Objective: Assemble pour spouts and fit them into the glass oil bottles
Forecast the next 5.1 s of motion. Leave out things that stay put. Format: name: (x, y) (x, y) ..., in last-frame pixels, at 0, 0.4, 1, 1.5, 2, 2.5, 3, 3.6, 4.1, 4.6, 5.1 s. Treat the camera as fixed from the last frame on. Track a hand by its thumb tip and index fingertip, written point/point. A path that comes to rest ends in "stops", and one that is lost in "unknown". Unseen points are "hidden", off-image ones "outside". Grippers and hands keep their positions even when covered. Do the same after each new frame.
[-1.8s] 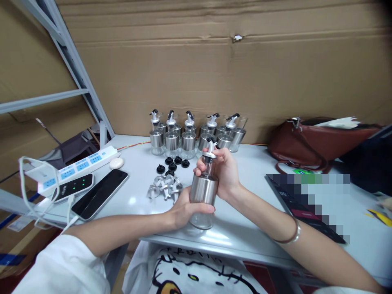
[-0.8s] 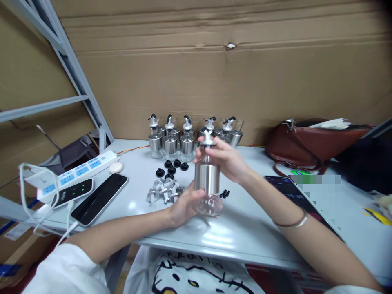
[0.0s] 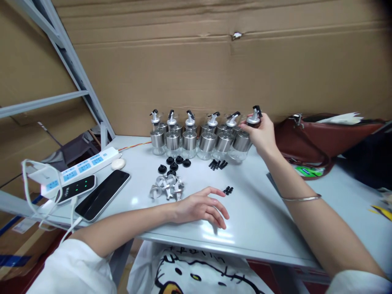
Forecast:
glass oil bottle with steel sleeve and spout: (234, 150) (241, 142) stops
silver pour spout body: hidden hidden hidden (187, 181) (205, 174) (205, 186) (205, 186) (204, 186) (206, 188) stops
small black spout tip cap: hidden hidden hidden hidden hidden hidden (225, 188) (215, 175) (210, 178) (213, 179) (215, 179)
left hand: (220, 203)/(225, 198) (216, 211)/(225, 200) (213, 215)/(225, 207) (220, 210)/(225, 206) (212, 180)/(208, 174) (206, 184)/(209, 193) (207, 186)/(210, 192) (205, 184)/(208, 193) (208, 185)/(209, 195) (210, 189)/(209, 200) (212, 188)/(213, 194)

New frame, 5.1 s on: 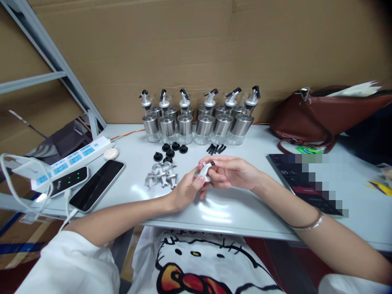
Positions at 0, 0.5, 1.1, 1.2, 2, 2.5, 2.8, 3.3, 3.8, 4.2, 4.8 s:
silver pour spout body: (204, 171) (209, 169) (214, 158) (214, 157) (213, 156) (213, 152) (212, 151) (210, 155) stops
small black spout tip cap: (212, 163) (219, 159) (225, 152) (224, 152) (224, 151) (223, 148) hidden hidden hidden hidden hidden
black ribbed stopper: hidden hidden hidden hidden (171, 153) (190, 147) (198, 155) stops
left hand: (209, 173)/(210, 179) (212, 176)/(211, 177) (169, 148)/(171, 148) (167, 148)/(171, 148) (169, 147)/(169, 149) (182, 146)/(182, 148) (190, 153)/(190, 157) (190, 158)/(192, 159) (192, 160)/(194, 161) stops
right hand: (212, 164)/(202, 167) (216, 160)/(208, 162) (223, 151)/(214, 152) (224, 151)/(214, 152) (223, 151)/(213, 152) (223, 153)/(216, 149) (222, 154)/(217, 147) (218, 159)/(213, 150) (218, 163)/(213, 153) (214, 164)/(212, 154) (216, 161)/(212, 152)

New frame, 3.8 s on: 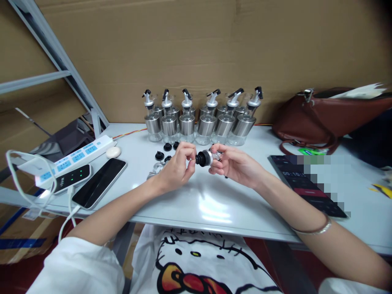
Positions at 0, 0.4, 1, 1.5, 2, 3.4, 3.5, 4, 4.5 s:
silver pour spout body: (213, 157) (212, 158) (212, 156) (211, 153) (210, 155) (206, 154) (206, 153) (205, 150) (202, 149)
left hand: (194, 159)/(196, 161) (192, 159)/(194, 160) (191, 160)/(194, 161) (193, 159)/(199, 155) (200, 166)/(209, 151) (203, 168)/(203, 150) (204, 168)/(203, 150) (201, 162)/(200, 152) (199, 158)/(203, 146)
right hand: (220, 163)/(215, 152) (216, 164)/(213, 154) (218, 161)/(214, 152) (213, 154)/(213, 150) (213, 156)/(209, 152) (204, 168)/(199, 151) (205, 166)/(201, 150) (208, 166)/(208, 152) (209, 161)/(208, 149)

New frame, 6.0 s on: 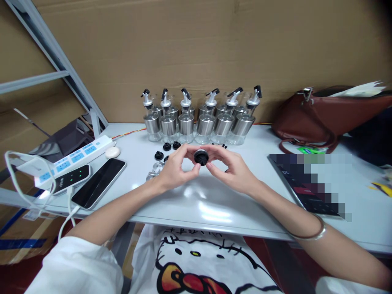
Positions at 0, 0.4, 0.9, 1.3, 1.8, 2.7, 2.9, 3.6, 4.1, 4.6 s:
black ribbed stopper: (201, 157) (201, 162) (201, 165) (203, 168) (203, 168) (201, 167) (202, 167) (201, 162) (200, 160) (202, 166)
left hand: (199, 166)/(201, 152) (197, 171)/(199, 159) (198, 173)/(198, 163) (198, 175)/(198, 166) (198, 176)/(198, 167) (199, 174)/(200, 165) (199, 173)/(203, 165) (200, 169)/(209, 154) (204, 166)/(210, 152) (203, 167)/(209, 158)
right hand: (206, 164)/(199, 150) (207, 169)/(200, 156) (207, 171)/(204, 164) (209, 174)/(209, 169) (209, 174)/(212, 171) (205, 173)/(207, 167) (207, 172)/(208, 167) (205, 168)/(204, 164) (208, 160)/(201, 155) (230, 149)/(224, 150)

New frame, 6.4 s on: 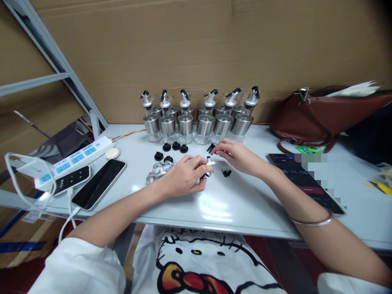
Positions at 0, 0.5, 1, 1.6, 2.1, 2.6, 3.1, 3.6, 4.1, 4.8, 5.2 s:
silver pour spout body: (209, 164) (209, 167) (209, 167) (210, 166) (208, 162) (206, 159) (206, 157) (203, 155) (205, 154) (200, 153) (198, 150)
black ribbed stopper: (205, 175) (205, 177) (205, 178) (205, 178) (205, 175) (204, 172) (203, 172) (200, 167) (201, 168) (198, 166) (195, 163)
black spout lever: hidden hidden (221, 149) (225, 156) (216, 148) (208, 151) (207, 148) (206, 148) (208, 146) (206, 155) (207, 154)
left hand: (201, 177)/(210, 172) (203, 178)/(211, 173) (205, 180)/(212, 174) (205, 179)/(212, 173) (212, 183)/(212, 170) (210, 178)/(210, 165) (210, 178)/(209, 165) (208, 174)/(209, 162) (208, 174)/(210, 162) (207, 172)/(206, 157) (204, 168)/(203, 153)
right hand: (217, 150)/(211, 155) (227, 164)/(225, 167) (223, 155)/(221, 159) (223, 156)/(231, 159) (218, 149)/(219, 151) (213, 153)/(210, 153) (213, 150)/(211, 150) (214, 150)/(210, 151) (214, 152)/(211, 151) (211, 154)/(207, 158) (205, 167)/(198, 165)

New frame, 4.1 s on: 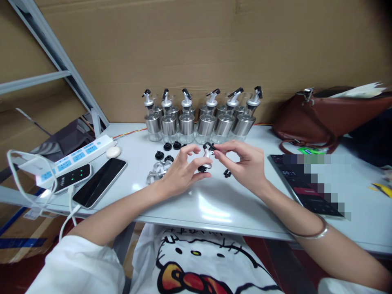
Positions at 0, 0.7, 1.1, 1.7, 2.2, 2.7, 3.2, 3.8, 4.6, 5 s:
silver pour spout body: (206, 154) (202, 153) (199, 150) (204, 154) (207, 153) (206, 153) (207, 154) (208, 155) (207, 163) (209, 166)
black ribbed stopper: (202, 168) (199, 166) (196, 163) (200, 167) (203, 167) (202, 167) (202, 167) (201, 170) (199, 172) (199, 175)
black spout lever: (209, 146) (208, 155) (208, 154) (208, 153) (211, 146) (210, 148) (210, 150) (212, 152) (212, 159) (214, 161)
left hand: (209, 174)/(211, 162) (209, 172)/(207, 157) (205, 168)/(205, 153) (210, 174)/(210, 160) (210, 175)/(211, 162) (210, 175)/(211, 162) (210, 176)/(211, 161) (211, 181)/(212, 163) (206, 180)/(210, 166) (207, 184)/(212, 171)
right hand: (215, 152)/(212, 150) (212, 154)/(208, 158) (206, 167)/(199, 165) (211, 158)/(209, 159) (215, 150)/(215, 148) (213, 152)/(213, 150) (213, 155)/(213, 151) (216, 158)/(211, 153) (217, 164)/(207, 162) (217, 167)/(206, 164)

